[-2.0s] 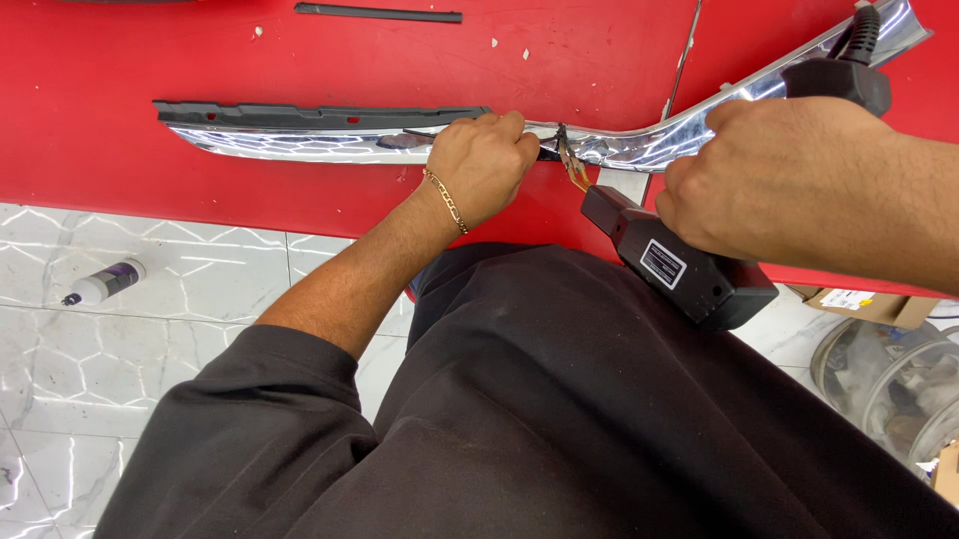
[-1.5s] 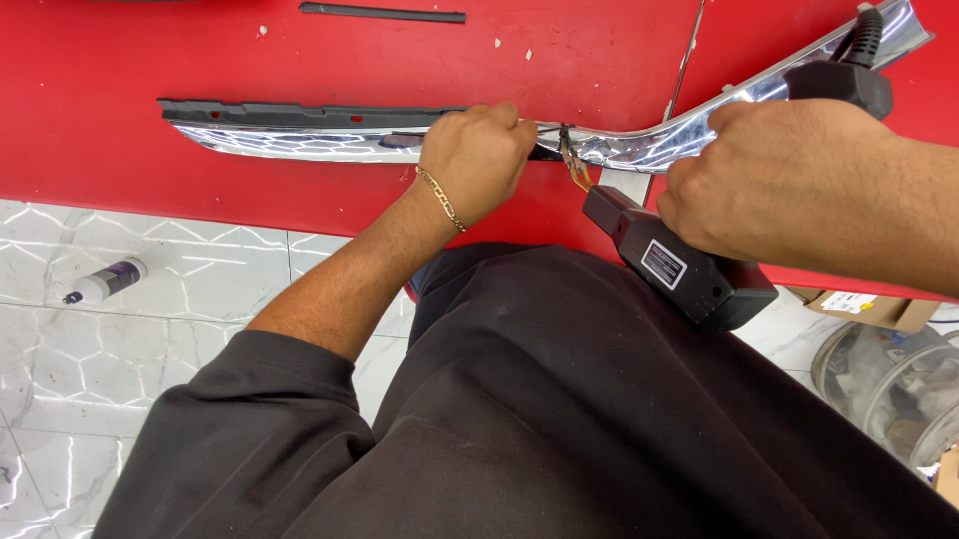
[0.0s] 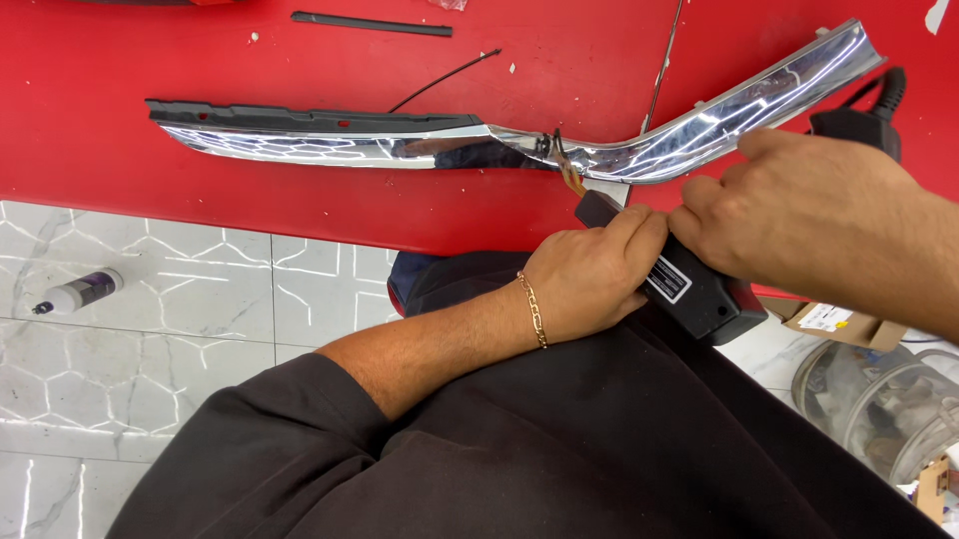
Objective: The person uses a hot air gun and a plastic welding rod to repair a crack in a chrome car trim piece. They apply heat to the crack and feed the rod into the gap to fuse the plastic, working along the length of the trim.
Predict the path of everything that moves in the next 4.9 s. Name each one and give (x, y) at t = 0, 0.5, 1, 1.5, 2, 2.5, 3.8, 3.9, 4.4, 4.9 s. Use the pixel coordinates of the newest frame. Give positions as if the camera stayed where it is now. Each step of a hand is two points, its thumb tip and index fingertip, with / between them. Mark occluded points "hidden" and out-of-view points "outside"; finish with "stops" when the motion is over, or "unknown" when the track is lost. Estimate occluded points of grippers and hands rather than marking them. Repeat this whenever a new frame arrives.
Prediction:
black plastic welding gun: (701, 287) (710, 299) (710, 298) (682, 266) (700, 235) (698, 235) (699, 264) (703, 255) (704, 239) (699, 257)
left hand: (653, 287)/(652, 230) (665, 287)/(663, 253) (656, 276)/(679, 250) (620, 205)/(639, 240) (625, 192)/(633, 239) (649, 225)/(657, 180) (649, 226)/(656, 214) (655, 217)/(659, 206) (647, 208)/(659, 195) (646, 221)/(653, 210)
right hand: (737, 213)/(726, 225) (819, 380)/(867, 344) (715, 306)/(700, 255) (677, 274)/(678, 249) (702, 220)/(689, 208) (701, 223)/(688, 206) (694, 253)/(682, 232) (699, 244)/(687, 223) (697, 217)/(683, 200) (696, 245)/(682, 228)

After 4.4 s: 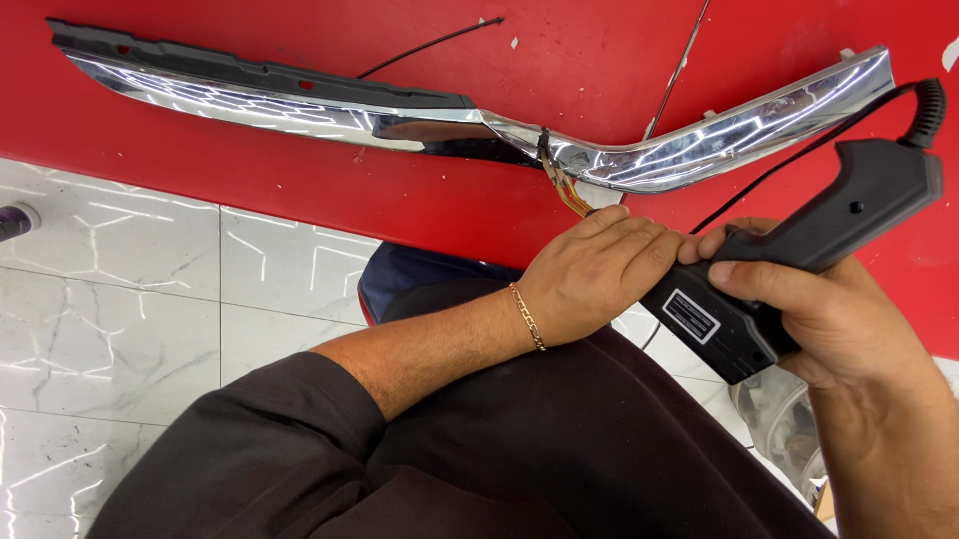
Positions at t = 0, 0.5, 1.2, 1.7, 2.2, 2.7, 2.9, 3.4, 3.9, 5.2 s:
black plastic welding gun: (722, 299) (714, 321) (702, 324) (711, 320) (715, 315) (720, 300) (728, 299) (734, 292) (738, 281) (919, 438)
left hand: (662, 254)/(678, 241) (661, 272)/(670, 259) (660, 277)/(661, 268) (662, 272)/(669, 261) (662, 270)/(671, 258) (665, 251)/(676, 241) (667, 246)/(681, 238) (670, 240)/(683, 231) (668, 231)/(686, 221) (459, 183)/(461, 101)
right hand: (717, 271)/(703, 248) (710, 302)/(696, 278) (698, 309)/(685, 283) (705, 301)/(692, 277) (707, 299)/(696, 273) (710, 282)/(693, 257) (713, 279)/(694, 255) (719, 263)/(696, 243) (716, 249)/(696, 228) (954, 471)/outside

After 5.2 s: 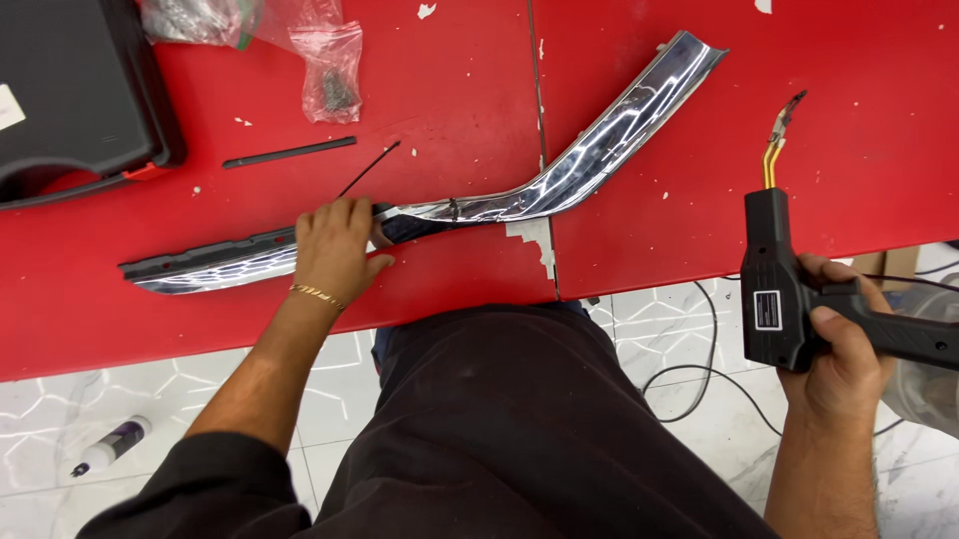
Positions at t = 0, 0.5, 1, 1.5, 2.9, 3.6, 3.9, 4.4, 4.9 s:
chrome car trim piece: (442, 211) (443, 214) (427, 207) (461, 175) (466, 150) (468, 143) (464, 144) (460, 144) (464, 151)
black plastic welding gun: (790, 304) (745, 302) (727, 295) (730, 309) (680, 310) (633, 296) (625, 288) (614, 285) (610, 294)
left hand: (391, 261)/(365, 208) (381, 226)/(368, 205) (362, 239)/(347, 197) (341, 221)/(329, 218) (384, 207)/(366, 214) (390, 210)/(377, 196) (388, 210)/(384, 185) (387, 211)/(377, 190) (389, 214)/(378, 198)
right hand: (821, 318)/(827, 271) (768, 311)/(773, 265) (748, 307)/(749, 257) (760, 322)/(757, 268) (698, 323)/(690, 275) (632, 307)/(618, 269) (612, 302)/(608, 262) (603, 299)/(597, 262) (596, 310)/(597, 287)

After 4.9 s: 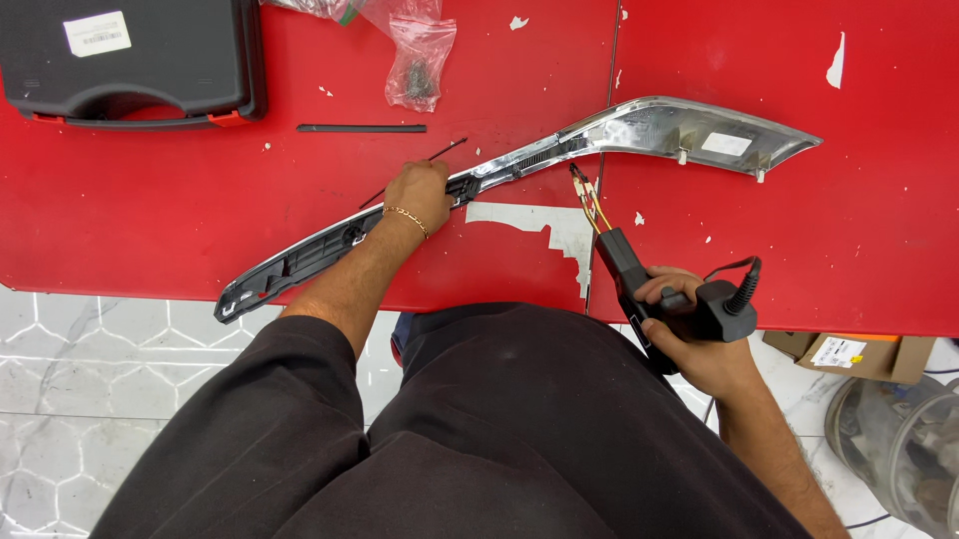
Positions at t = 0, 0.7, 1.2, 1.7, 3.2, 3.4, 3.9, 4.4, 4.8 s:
chrome car trim piece: (532, 156) (535, 164) (535, 163) (529, 154) (378, 72) (365, 83) (383, 106) (435, 141) (394, 71)
black plastic welding gun: (659, 311) (651, 304) (648, 301) (647, 295) (667, 301) (664, 304) (659, 303) (660, 331) (655, 327)
black plastic tool case: (129, 43) (129, 43) (129, 43) (129, 43) (129, 43) (129, 43) (157, 56) (231, 98) (236, 99)
flat black plastic strip: (361, 129) (361, 129) (361, 129) (361, 129) (361, 129) (361, 129) (361, 129) (405, 137) (405, 134)
left hand: (449, 201)/(441, 184) (451, 208)/(441, 189) (451, 208)/(442, 190) (445, 201)/(442, 179) (279, 127)/(256, 116) (249, 116)/(228, 104) (275, 132)/(249, 115) (309, 156)/(308, 139) (254, 121)/(269, 96)
right hand: (642, 324)/(647, 303) (632, 316)/(637, 296) (631, 310)/(636, 291) (629, 308)/(635, 287) (659, 314)/(657, 290) (656, 316)/(653, 288) (654, 311)/(651, 273) (656, 341)/(649, 309) (651, 339)/(646, 306)

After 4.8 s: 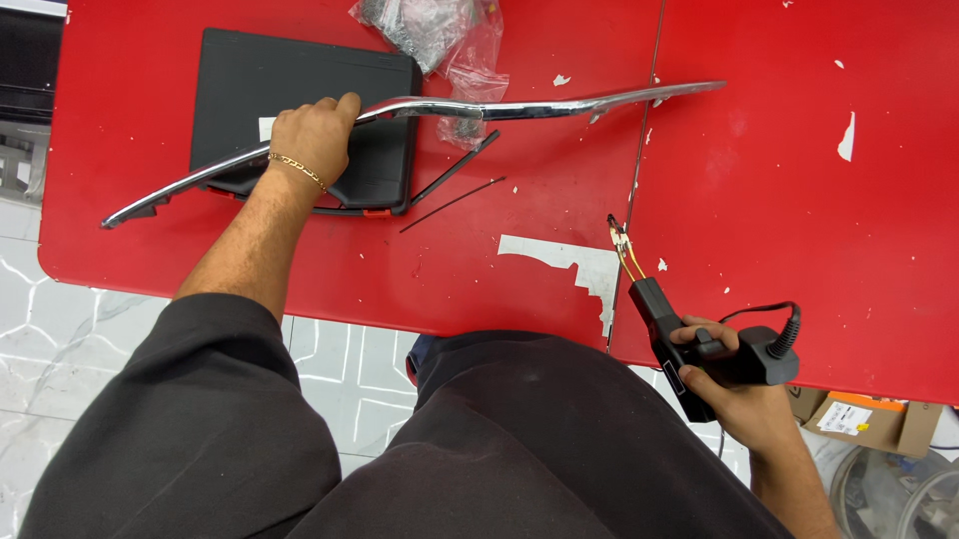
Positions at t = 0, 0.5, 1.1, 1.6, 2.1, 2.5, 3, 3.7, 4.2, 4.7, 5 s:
chrome car trim piece: (457, 109) (455, 103) (445, 126) (440, 111) (421, 115) (404, 101) (391, 116) (326, 102) (314, 94) (282, 94) (284, 105)
black plastic welding gun: (691, 359) (682, 354) (683, 353) (679, 349) (673, 348) (670, 348) (645, 343) (493, 340) (479, 345) (479, 334) (480, 332)
left hand: (327, 142)/(345, 121) (346, 123)/(341, 114) (349, 147)/(338, 136) (342, 138)/(329, 139) (311, 142)/(303, 145) (296, 141)/(287, 144) (286, 155)/(273, 151) (205, 147)/(202, 138) (199, 132)/(174, 116) (151, 123)/(141, 124) (146, 124)/(137, 130)
right hand: (687, 371)/(682, 339) (678, 365)/(673, 334) (677, 364)/(672, 331) (675, 363)/(668, 329) (668, 361)/(660, 323) (663, 361)/(654, 322) (641, 354)/(633, 316) (488, 349)/(494, 312) (474, 354)/(482, 316) (475, 344)/(484, 308) (476, 341)/(485, 306)

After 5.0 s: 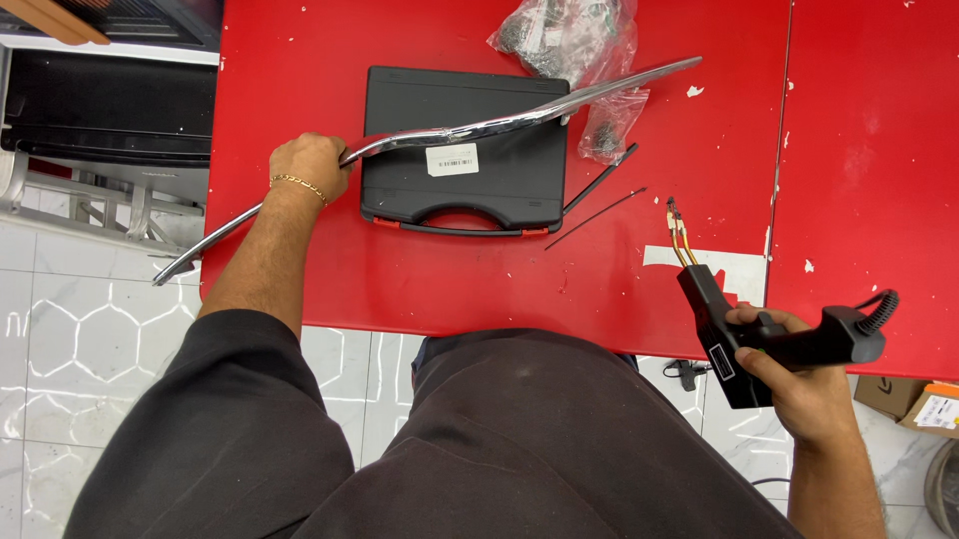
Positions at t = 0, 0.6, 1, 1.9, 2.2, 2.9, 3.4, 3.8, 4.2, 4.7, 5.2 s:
chrome car trim piece: (445, 135) (443, 135) (443, 136) (460, 108) stops
black plastic welding gun: (742, 344) (731, 345) (736, 344) (748, 338) (750, 346) (806, 366) (845, 351) (847, 336) (842, 333) (771, 334) (572, 299)
thin black welding rod: (595, 216) (595, 216) (595, 216) (595, 216) (595, 216) (595, 216) (595, 216) (595, 216) (616, 214) (541, 188) (438, 154)
left hand: (348, 162)/(337, 168) (381, 173)/(352, 154) (420, 200)/(352, 149) (493, 167)/(476, 153) (568, 220)/(566, 211) (611, 217)/(614, 216) (609, 195)/(615, 181) (617, 213)/(624, 204) (617, 217)/(622, 209) (561, 206)/(561, 211) (427, 167)/(428, 167)
right hand: (742, 354)/(740, 318) (733, 356)/(730, 319) (737, 352)/(732, 316) (747, 347)/(744, 309) (751, 356)/(750, 320) (801, 377)/(799, 338) (843, 362)/(832, 322) (844, 346)/(830, 308) (841, 345)/(828, 306) (770, 340)/(761, 314) (556, 305)/(563, 286)

